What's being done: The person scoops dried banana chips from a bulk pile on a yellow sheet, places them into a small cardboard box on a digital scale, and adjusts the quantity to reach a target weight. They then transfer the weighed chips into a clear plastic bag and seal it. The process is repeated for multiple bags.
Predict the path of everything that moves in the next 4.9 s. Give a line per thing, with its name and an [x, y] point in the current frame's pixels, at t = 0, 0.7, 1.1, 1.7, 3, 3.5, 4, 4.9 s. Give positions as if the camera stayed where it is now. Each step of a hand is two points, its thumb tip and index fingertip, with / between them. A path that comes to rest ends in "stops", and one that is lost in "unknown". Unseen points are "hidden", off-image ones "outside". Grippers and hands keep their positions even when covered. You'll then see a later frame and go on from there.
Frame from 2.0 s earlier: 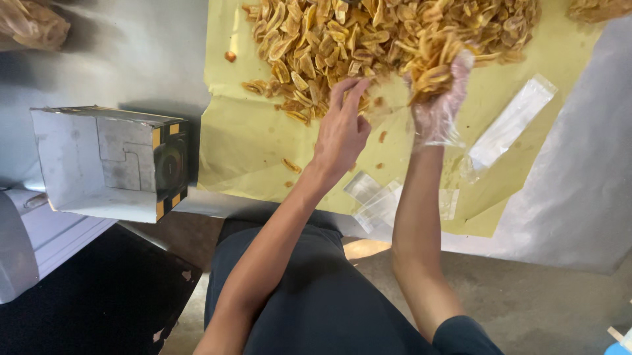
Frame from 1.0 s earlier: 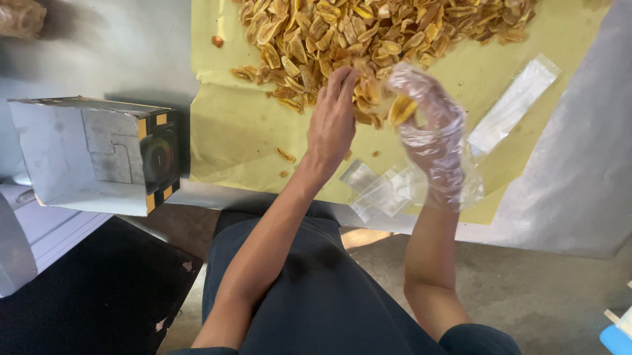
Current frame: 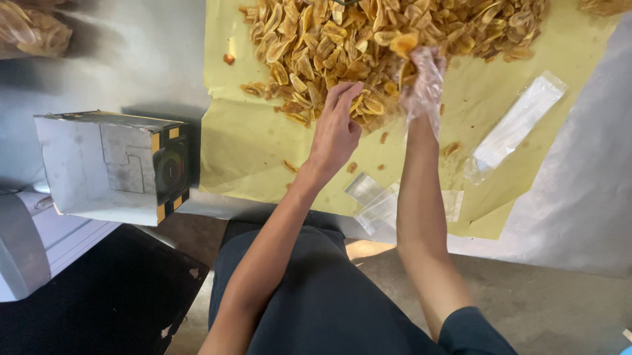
clear plastic bag of banana chips: [371, 105] [371, 106] [377, 108] [345, 166] [243, 174] [89, 182] [136, 188] [136, 188]
handful of banana chips: [405, 59] [394, 113] [435, 99] hidden hidden hidden hidden hidden
left hand: [348, 123]/[360, 83] [356, 124]/[365, 82] [352, 129]/[362, 87] [323, 173]/[339, 137] [222, 195]/[222, 168] [69, 213]/[42, 179] [100, 230]/[83, 213] [272, 274]/[268, 267]
right hand: [417, 50]/[423, 43] [381, 110]/[395, 100] [411, 100]/[432, 84] [373, 161]/[380, 164] [294, 188]/[304, 184] [319, 179]/[326, 179] [301, 167]/[326, 119] [337, 107]/[343, 71]

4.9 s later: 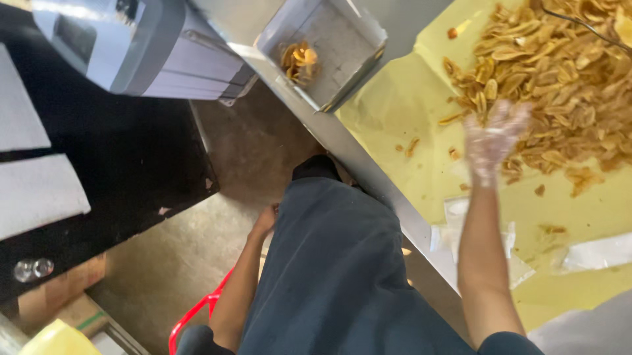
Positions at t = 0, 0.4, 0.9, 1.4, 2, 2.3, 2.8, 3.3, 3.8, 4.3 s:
few banana chips: hidden [504, 125] [524, 93] [395, 16] [295, 28] [291, 29] [300, 34] [287, 15] [280, 11] [284, 19]
left hand: [289, 207]/[283, 200] [280, 206]/[278, 202] [245, 79]/[247, 73] [245, 24]/[246, 9] [215, 38]/[217, 27] [215, 35]/[217, 25] [218, 32]/[222, 23] [218, 31]/[222, 22] [219, 32]/[223, 24] [221, 33]/[225, 27]
right hand: [470, 122]/[506, 100] [498, 122]/[506, 123] [525, 97]/[534, 98] [388, 29]/[401, 26] [287, 49]/[287, 40] [280, 41]/[285, 34] [290, 35]/[300, 32] [282, 33]/[284, 26] [272, 30]/[275, 26] [283, 37]/[280, 29]

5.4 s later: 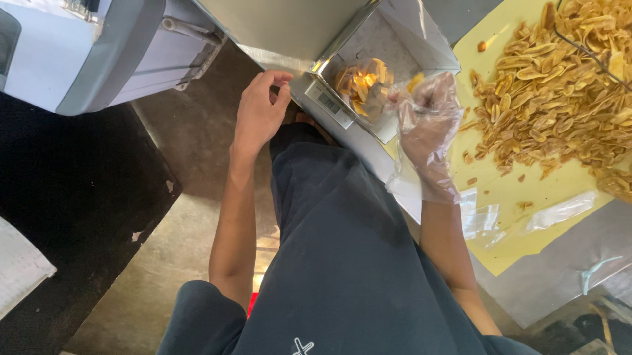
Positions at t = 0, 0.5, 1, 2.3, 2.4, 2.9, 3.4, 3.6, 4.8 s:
clear plastic bag of banana chips: [362, 84] [362, 84] [362, 84] [407, 75] [407, 75] [391, 73] [380, 69] stops
few banana chips: [413, 84] [385, 89] [381, 87] hidden hidden hidden hidden hidden hidden
yellow banana chip: hidden hidden hidden hidden hidden hidden hidden [448, 102] [496, 110]
left hand: [287, 86]/[289, 77] [283, 85]/[285, 76] [283, 85]/[284, 75] [375, 71]/[382, 53] [375, 74]/[381, 58] [370, 76]/[363, 54] [288, 87]/[282, 75] [283, 86]/[278, 75] [308, 64]/[307, 50]
right hand: [396, 91]/[417, 101] [382, 95]/[385, 77] [383, 95]/[395, 74] [471, 149]/[474, 148] [472, 144]/[476, 143] [371, 87]/[376, 83] [400, 86]/[401, 82] [472, 84]/[474, 89] [497, 117]/[496, 120]

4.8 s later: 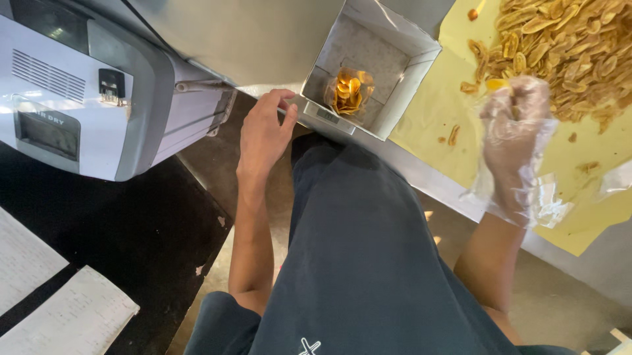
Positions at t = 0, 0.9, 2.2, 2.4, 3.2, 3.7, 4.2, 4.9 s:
clear plastic bag of banana chips: [348, 92] [348, 92] [425, 30] outside outside outside hidden hidden
yellow banana chip: [497, 85] [468, 99] hidden hidden hidden hidden hidden hidden
spare clear plastic bags: [545, 195] [545, 195] [545, 195] [545, 195] [545, 195] [545, 195] [518, 205] [553, 216]
left hand: [294, 107]/[290, 94] [282, 108]/[279, 96] [392, 26]/[397, 21] outside outside outside [462, 160]/[465, 146] [528, 217]/[515, 214]
right hand: [500, 92]/[501, 95] [455, 102]/[455, 91] [513, 148]/[513, 143] [514, 151]/[510, 147] [483, 165]/[485, 158] [524, 169]/[540, 174] [486, 200]/[497, 218] [517, 236]/[515, 237]

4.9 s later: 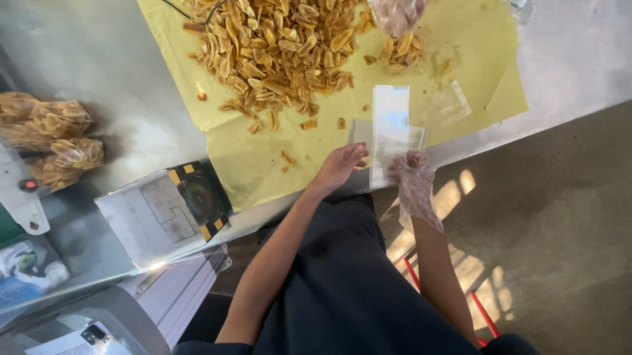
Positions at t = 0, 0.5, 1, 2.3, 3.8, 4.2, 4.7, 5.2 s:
empty clear plastic bag: [380, 143] [362, 135] [370, 145] [373, 140] [365, 153] [368, 153] [357, 229] [332, 171]
spare clear plastic bags: [391, 118] [403, 117] [390, 122] [392, 113] [388, 105] [395, 102] [380, 138] [380, 138]
left hand: [362, 150]/[366, 149] [350, 150]/[354, 149] [348, 158]/[352, 159] [348, 153]/[352, 154] [318, 175]/[332, 173] [325, 176]/[335, 168] [328, 200]/[324, 202] [304, 157]/[294, 151]
right hand: [396, 158]/[402, 156] [400, 151]/[407, 147] [373, 147]/[376, 139] [377, 142]/[378, 140] [352, 176]/[353, 178] [354, 176]/[355, 178] [359, 190]/[353, 199] [329, 198]/[334, 168]

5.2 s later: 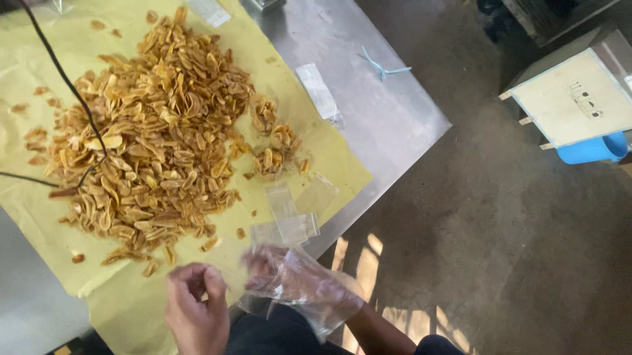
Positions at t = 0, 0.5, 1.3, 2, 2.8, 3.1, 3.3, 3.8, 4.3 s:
empty clear plastic bag: [259, 276] [245, 260] [215, 251] [205, 230] [235, 218] [235, 222] [241, 221] [249, 227] [250, 249]
left hand: [217, 270]/[206, 269] [238, 274]/[231, 262] [215, 286]/[204, 243] [229, 276]/[227, 246] [253, 273]/[255, 266] [256, 273]/[260, 265] [258, 275]/[262, 265] [259, 261]/[263, 258] [250, 267]/[252, 255]
right hand: [251, 293]/[247, 266] [259, 268]/[255, 255] [224, 286]/[221, 267] [208, 264]/[196, 241] [221, 201]/[219, 191] [225, 199]/[220, 197] [236, 200]/[239, 187] [240, 219]/[234, 200] [230, 249]/[233, 238]

